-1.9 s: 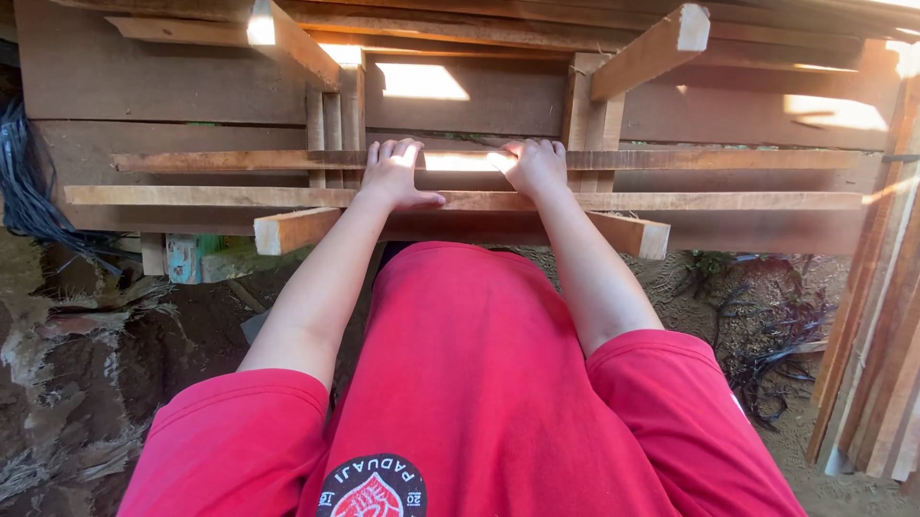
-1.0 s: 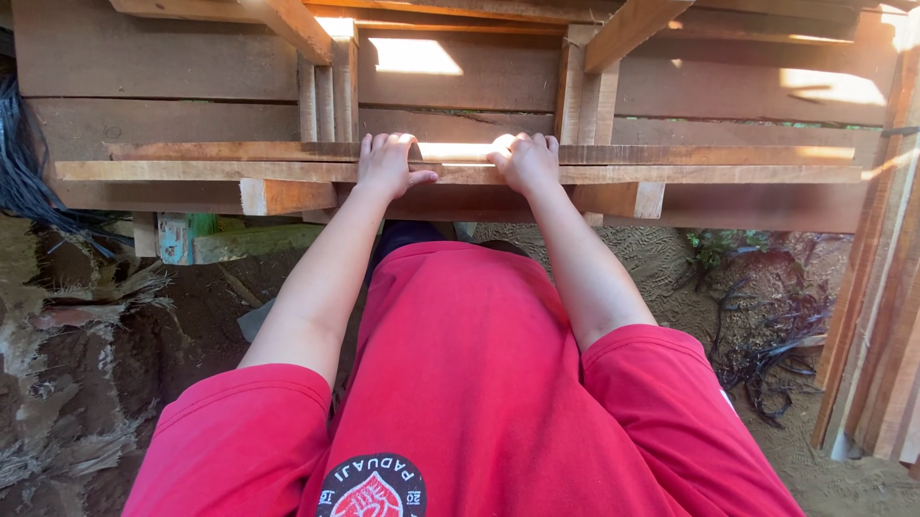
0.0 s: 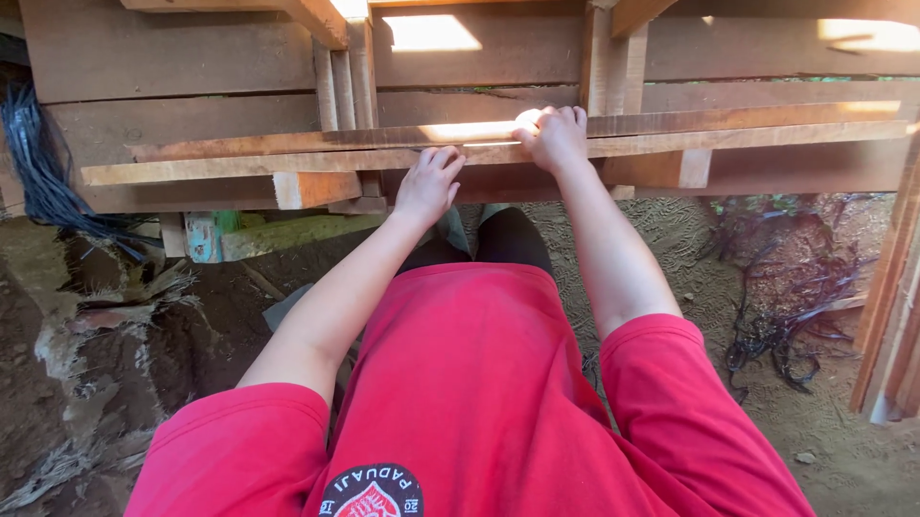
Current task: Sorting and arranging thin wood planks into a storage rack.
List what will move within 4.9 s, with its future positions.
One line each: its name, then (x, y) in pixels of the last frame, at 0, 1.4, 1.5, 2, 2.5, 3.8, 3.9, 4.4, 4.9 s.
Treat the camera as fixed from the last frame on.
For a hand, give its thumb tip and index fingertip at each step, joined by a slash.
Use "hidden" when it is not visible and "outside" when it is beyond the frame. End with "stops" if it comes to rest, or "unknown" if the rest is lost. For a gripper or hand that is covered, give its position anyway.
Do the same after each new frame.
thin wood plank with dark stain: (506, 131) (510, 150) (509, 145) (510, 172) (501, 163) (497, 193) stops
left hand: (456, 189)/(463, 163) (481, 222)/(480, 202) (484, 222)/(482, 204) (484, 211)/(484, 201) (465, 189)/(462, 155) (450, 212)/(450, 191) (449, 212)/(451, 189) (447, 213)/(451, 189) (480, 196)/(450, 187)
right hand: (513, 134)/(537, 132) (519, 165)/(525, 134) (518, 163)/(521, 136) (498, 176)/(535, 168) (513, 188)/(525, 162) (514, 213)/(513, 184) (513, 213)/(513, 183) (512, 211)/(512, 186) (494, 191)/(508, 187)

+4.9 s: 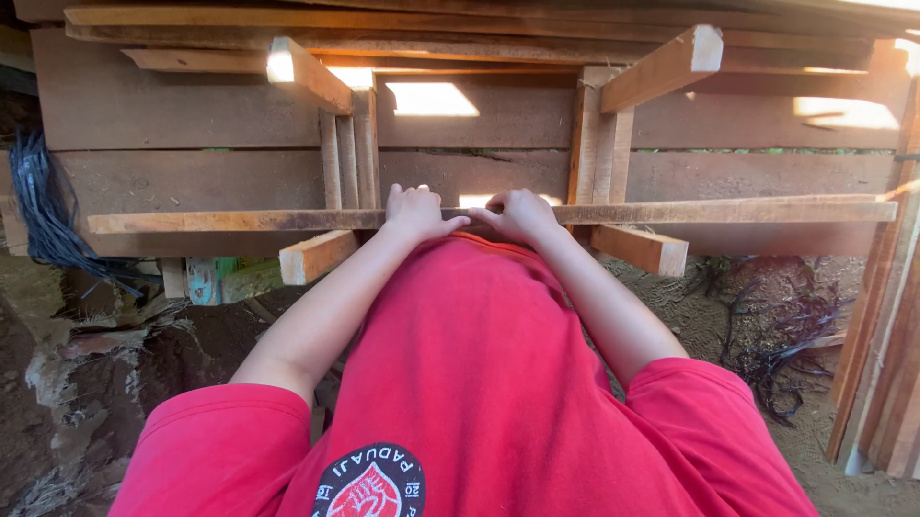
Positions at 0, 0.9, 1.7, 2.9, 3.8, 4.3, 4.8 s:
long pale wood plank: hidden outside (476, 43) (469, 56) stops
reddish wood plank with pointed end: hidden outside outside outside (497, 94) (486, 113) (483, 159)
left hand: (461, 219)/(433, 210) outside (440, 35)/(435, 10) outside (421, 119)/(413, 103) (424, 140)/(415, 117) (452, 170)/(426, 155)
right hand: (474, 214)/(488, 212) outside (537, 36)/outside outside (537, 115)/(533, 89) (522, 131)/(521, 101) (516, 162)/(518, 154)

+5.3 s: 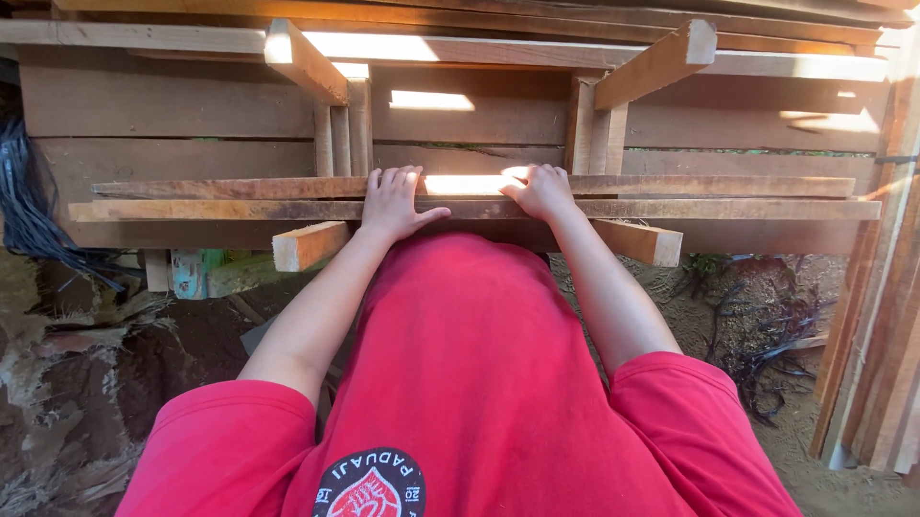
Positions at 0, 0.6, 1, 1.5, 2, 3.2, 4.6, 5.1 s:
reddish wood plank with pointed end: (471, 185) (468, 184) (472, 153) (471, 185) (471, 190) stops
left hand: (449, 209)/(419, 167) (450, 215)/(426, 160) (450, 217)/(423, 151) (451, 215)/(426, 154) (449, 212)/(431, 173) (442, 225)/(447, 196) (459, 116)/(452, 110) outside
right hand: (500, 187)/(516, 184) (472, 189)/(489, 179) (479, 165)/(490, 141) (464, 181)/(481, 180) (457, 191)/(497, 193) (467, 187)/(496, 191) (493, 96)/(511, 92) outside

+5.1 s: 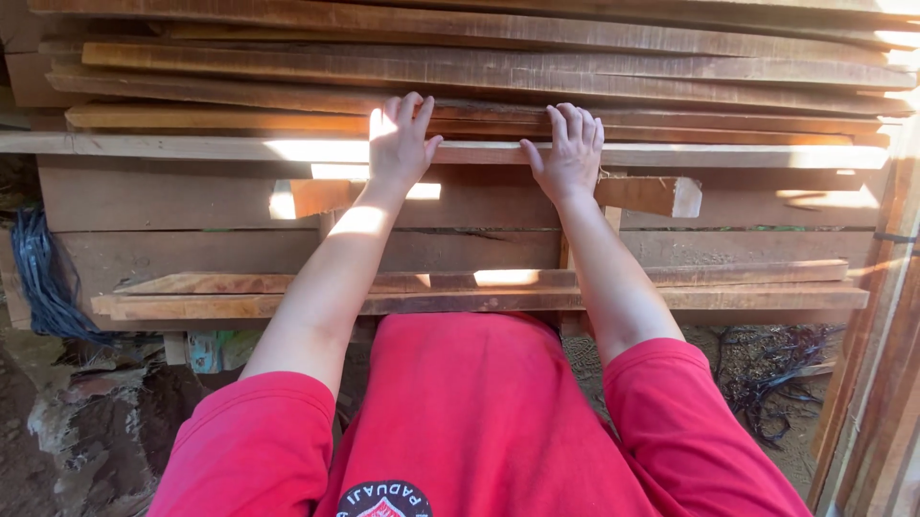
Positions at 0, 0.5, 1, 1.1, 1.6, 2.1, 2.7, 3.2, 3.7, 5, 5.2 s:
brown wood plank with saw marks: (482, 73) (485, 83) (487, 80) (491, 99) (496, 241) (490, 222) (475, 225) (477, 280) (481, 284) (472, 264) (474, 280)
left hand: (438, 135)/(424, 97) (417, 91)/(409, 57) (380, 118)/(363, 78) (394, 148)/(346, 98) (441, 301)/(439, 259) (440, 257)/(446, 233) (452, 264)/(442, 226) (460, 356)/(443, 282) (443, 352)/(448, 310) (454, 349)/(452, 320) (454, 348)/(450, 321)
right hand: (526, 137)/(553, 107) (556, 95)/(572, 71) (563, 120)/(583, 96) (561, 146)/(579, 119) (560, 303)/(571, 272) (523, 257)/(520, 227) (478, 242)/(491, 230) (487, 300)/(490, 291) (488, 306)/(489, 298) (473, 290)/(487, 275) (475, 296)/(486, 288)

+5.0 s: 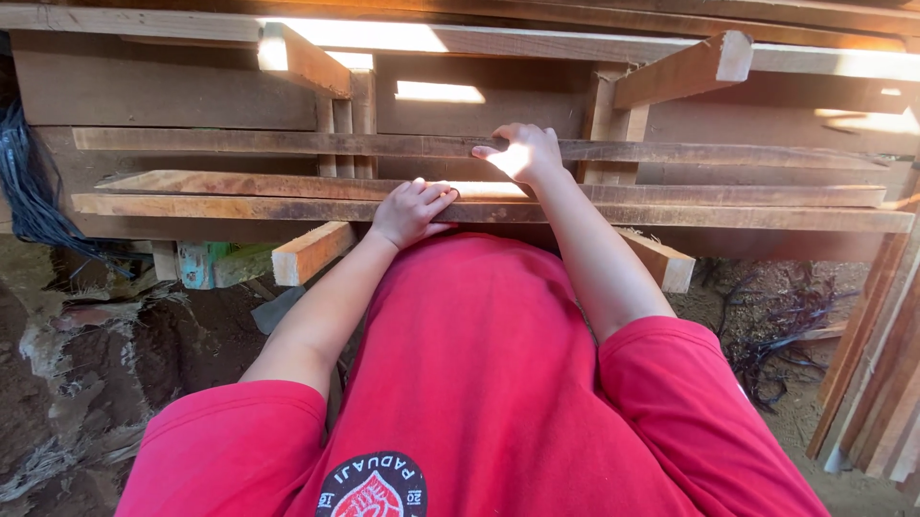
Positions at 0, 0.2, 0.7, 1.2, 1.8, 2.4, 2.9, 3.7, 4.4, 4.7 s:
brown wood plank with saw marks: (477, 148) (478, 169) (476, 159) (477, 169) (482, 167) (473, 185) (470, 186) (481, 187) (474, 186) (475, 177)
left hand: (455, 226)/(453, 192) (454, 224)/(452, 193) (452, 226)/(452, 193) (453, 226)/(452, 193) (449, 225)/(454, 190) (456, 198)/(446, 179) (440, 230)/(443, 176) (453, 228)/(449, 180) (452, 223)/(446, 175) (469, 191)/(448, 170)
right hand: (478, 154)/(493, 145) (480, 166)/(491, 164) (489, 171)/(499, 159) (490, 172)/(494, 169) (493, 167)/(494, 165) (477, 195)/(494, 181) (484, 229)/(497, 186) (466, 193)/(502, 196) (465, 186)/(511, 190) (472, 167)/(508, 177)

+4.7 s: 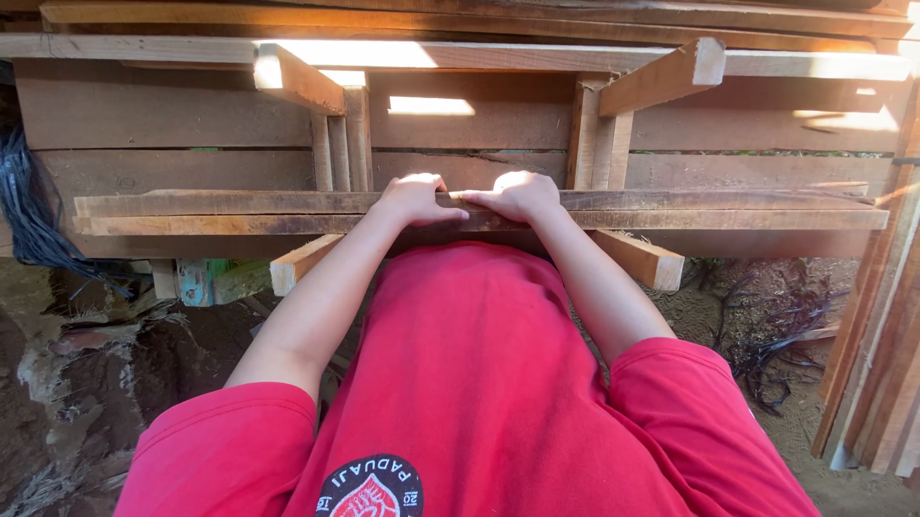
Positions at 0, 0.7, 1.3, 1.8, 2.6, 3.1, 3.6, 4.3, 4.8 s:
grey-brown wood plank: hidden outside outside outside outside (483, 68) (493, 98) (472, 106) (472, 158)
left hand: (462, 217)/(441, 196) (454, 9)/outside outside outside outside (423, 90)/(416, 61) (434, 112)/(427, 96) (436, 122)/(431, 100) (450, 170)/(432, 145)
right hand: (462, 196)/(499, 202) outside outside outside outside (564, 99)/(569, 58) (529, 120)/(531, 97) (477, 102)/(485, 103) (480, 155)/(487, 152)

